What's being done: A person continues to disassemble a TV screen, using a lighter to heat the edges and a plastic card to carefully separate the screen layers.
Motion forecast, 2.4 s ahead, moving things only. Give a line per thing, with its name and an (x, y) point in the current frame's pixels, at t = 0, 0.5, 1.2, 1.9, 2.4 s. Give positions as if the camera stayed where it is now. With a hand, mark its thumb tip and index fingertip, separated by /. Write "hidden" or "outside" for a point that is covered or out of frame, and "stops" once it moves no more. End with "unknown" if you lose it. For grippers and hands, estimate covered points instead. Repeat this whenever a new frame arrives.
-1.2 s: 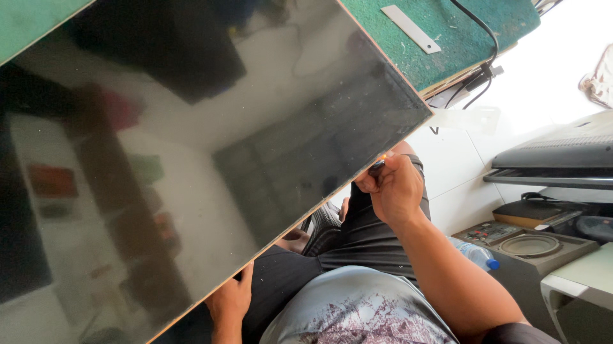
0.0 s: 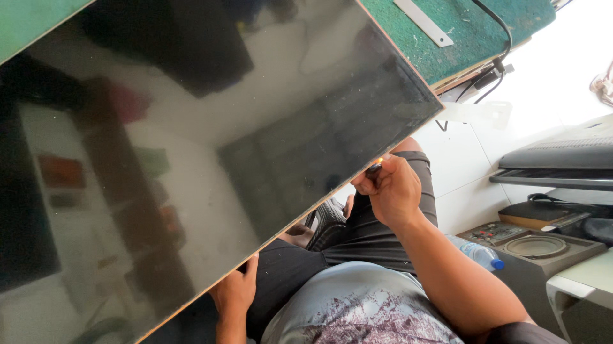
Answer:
small dark lighter: (374, 170) (369, 173) (364, 177) (357, 184) (350, 188)
right hand: (385, 173)/(360, 180) (382, 173)/(356, 180) (374, 181)/(347, 188) (367, 187)/(340, 195) (361, 194)/(335, 203)

